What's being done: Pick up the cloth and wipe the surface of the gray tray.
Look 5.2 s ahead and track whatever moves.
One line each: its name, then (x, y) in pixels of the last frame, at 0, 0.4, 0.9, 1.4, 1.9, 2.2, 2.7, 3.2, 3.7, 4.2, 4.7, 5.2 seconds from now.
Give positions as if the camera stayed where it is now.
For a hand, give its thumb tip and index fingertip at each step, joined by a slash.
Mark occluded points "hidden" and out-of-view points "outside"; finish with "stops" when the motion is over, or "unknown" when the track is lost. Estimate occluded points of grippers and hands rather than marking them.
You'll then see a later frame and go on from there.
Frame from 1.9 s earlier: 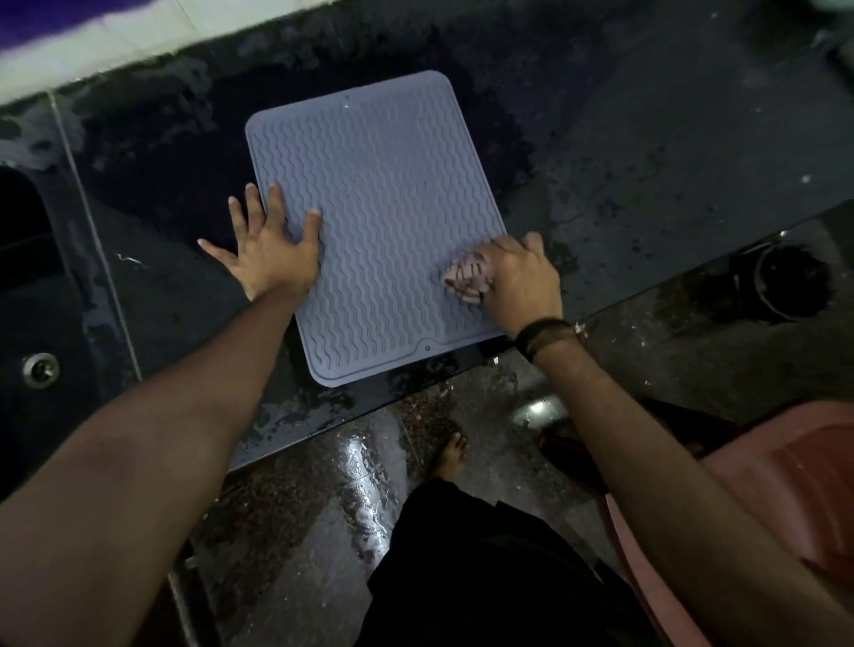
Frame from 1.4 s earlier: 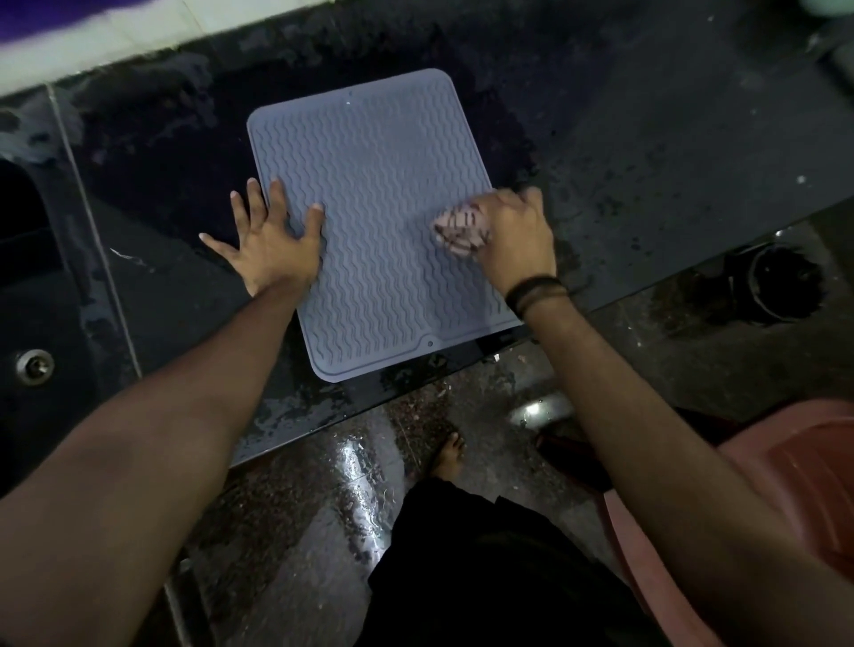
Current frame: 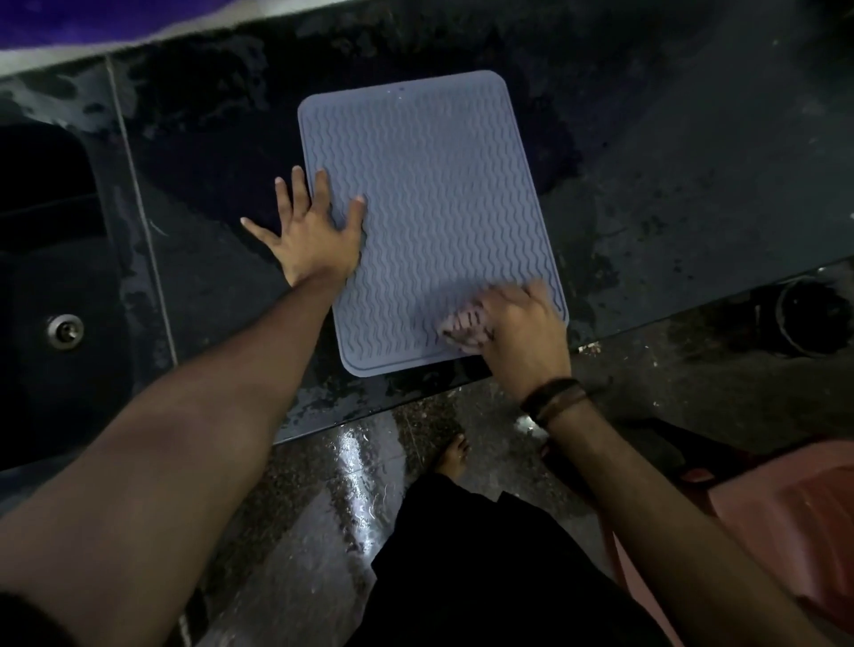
checkered cloth: (467, 326) (393, 304) (378, 272) (439, 350) (435, 262) (464, 336) (368, 235) (383, 211) (431, 285) (416, 192) (477, 301) (486, 289)
left hand: (358, 199)/(319, 174) (357, 198)/(318, 173) (356, 199)/(319, 171) (357, 199)/(319, 174) (357, 199)/(319, 173) (355, 198)/(319, 173) (337, 198)/(319, 170) (350, 203)/(320, 172) (351, 197)/(321, 171) (362, 199)/(322, 172) stops
right hand: (487, 331)/(482, 305) (415, 324)/(410, 284) (401, 296)/(398, 252) (467, 357)/(448, 327) (461, 274)/(447, 241) (491, 346)/(478, 316) (394, 248)/(385, 219) (402, 219)/(399, 187) (452, 300)/(442, 264) (448, 207)/(435, 174) (493, 301)/(489, 274) (508, 306)/(499, 270)

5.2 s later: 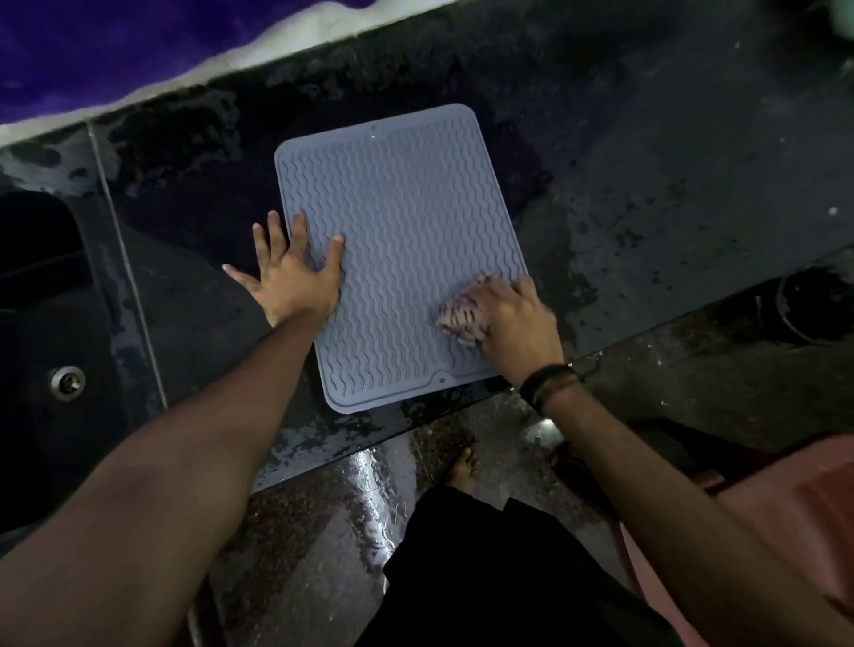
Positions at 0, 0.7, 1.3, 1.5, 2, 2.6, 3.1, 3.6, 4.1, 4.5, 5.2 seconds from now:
checkered cloth: (464, 317) (477, 279) (488, 276) (499, 318) (411, 298) (368, 318) (377, 338) (322, 232) (292, 182) (390, 156) (421, 139)
left hand: (337, 237)/(297, 215) (337, 238)/(297, 216) (336, 237)/(297, 215) (337, 238)/(297, 216) (332, 237)/(296, 216) (301, 242)/(283, 214) (299, 243)/(281, 211) (318, 253)/(304, 226) (315, 238)/(295, 213) stops
right hand: (488, 332)/(475, 298) (502, 292)/(488, 261) (509, 289)/(499, 255) (519, 334)/(512, 298) (436, 312)/(425, 276) (389, 319)/(381, 291) (398, 338)/(374, 314) (352, 232)/(334, 207) (315, 186)/(295, 154) (411, 156)/(398, 132) (442, 133)/(434, 126)

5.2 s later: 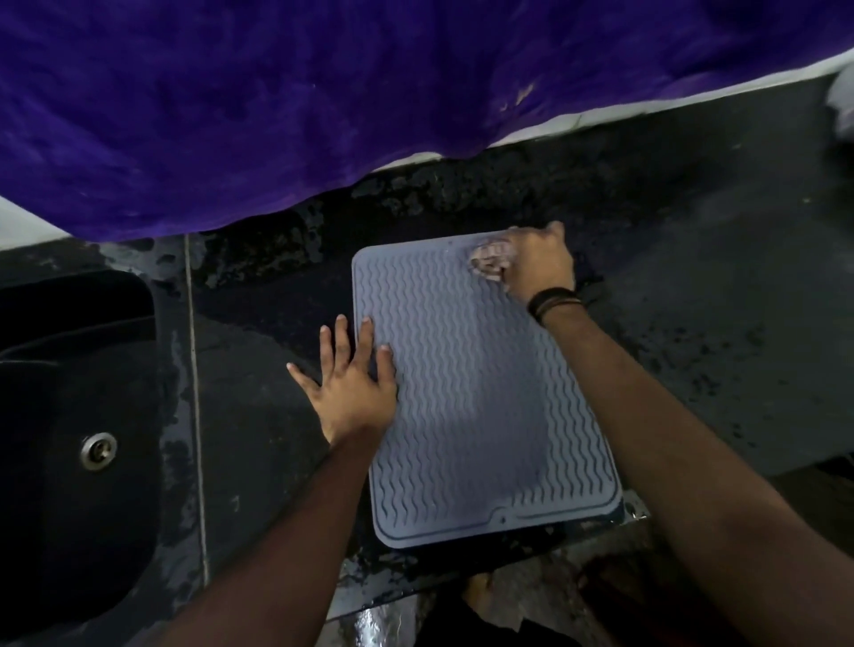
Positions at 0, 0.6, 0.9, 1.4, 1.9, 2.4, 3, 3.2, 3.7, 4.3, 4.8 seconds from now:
checkered cloth: (494, 260) (433, 271) (516, 253) (465, 329) (407, 363) (544, 341) (520, 352) (423, 359) (504, 312) (519, 279) (459, 257)
right hand: (516, 258)/(508, 249) (456, 273)/(448, 251) (539, 267)/(539, 246) (492, 355)/(473, 311) (433, 378)/(425, 347) (563, 365)/(556, 335) (542, 372)/(534, 338) (448, 377)/(438, 351) (524, 331)/(515, 304) (544, 300)/(538, 273) (487, 261)/(478, 247)

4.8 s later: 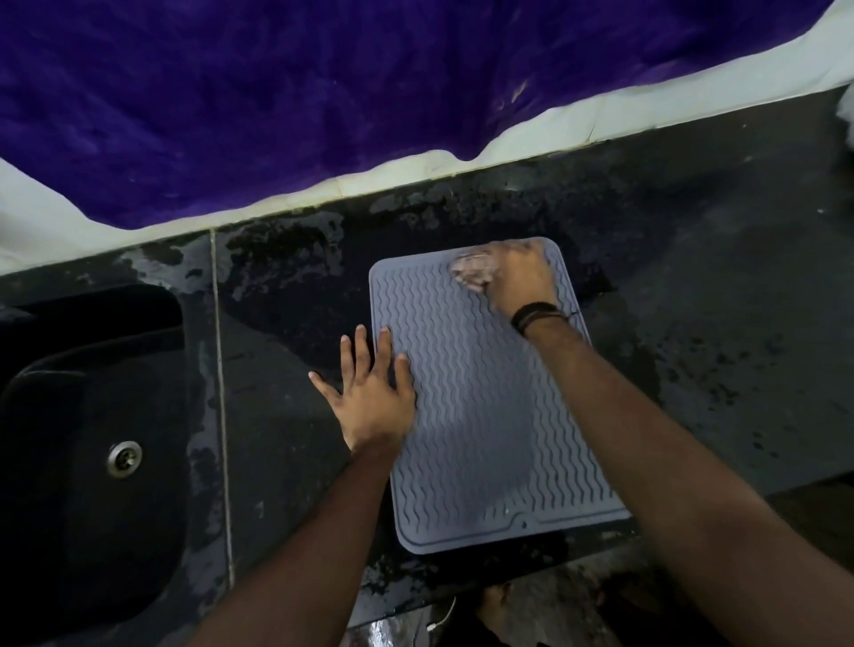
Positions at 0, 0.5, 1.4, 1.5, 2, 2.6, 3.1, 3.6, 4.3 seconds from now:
checkered cloth: (475, 269) (403, 282) (388, 298) (435, 278) (380, 281) (531, 256) (511, 285) (399, 291) (399, 283)
right hand: (502, 273)/(494, 260) (423, 284)/(420, 266) (410, 295)/(402, 273) (457, 278)/(450, 259) (405, 284)/(398, 270) (552, 272)/(553, 253) (538, 301)/(530, 270) (425, 291)/(412, 262) (423, 290)/(412, 262)

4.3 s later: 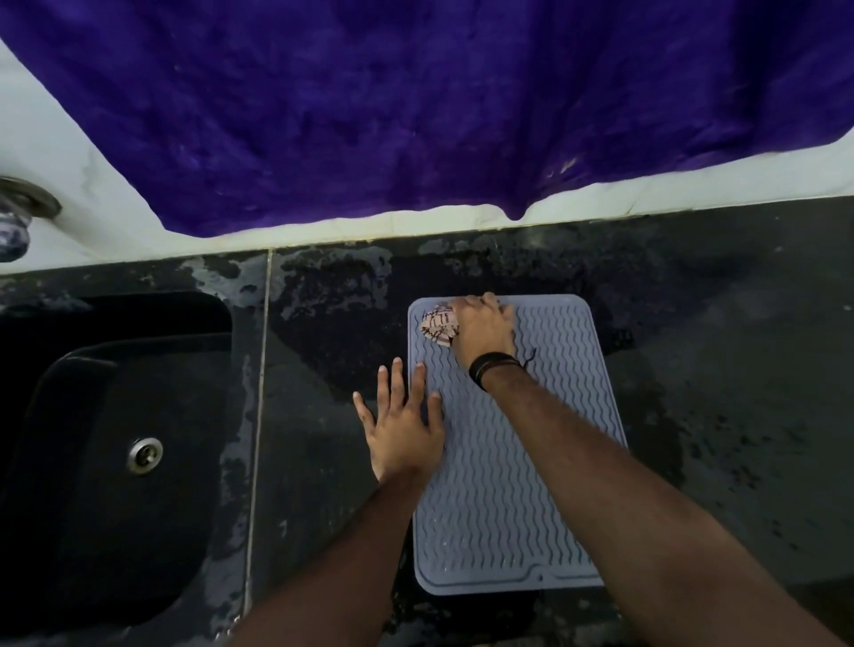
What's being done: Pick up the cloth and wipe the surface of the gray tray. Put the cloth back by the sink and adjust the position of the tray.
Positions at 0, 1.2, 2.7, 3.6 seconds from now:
checkered cloth: (440, 324) (286, 277) (295, 283) (295, 283)
gray ribbed silicone tray: (520, 432) (520, 432) (464, 453) (371, 468)
left hand: (432, 391)/(416, 362) (281, 343)/(272, 321) (344, 416)/(346, 398) (259, 477)/(255, 450)
right hand: (462, 334)/(455, 306) (306, 309)/(292, 269) (558, 395)/(536, 363) (449, 416)/(461, 393)

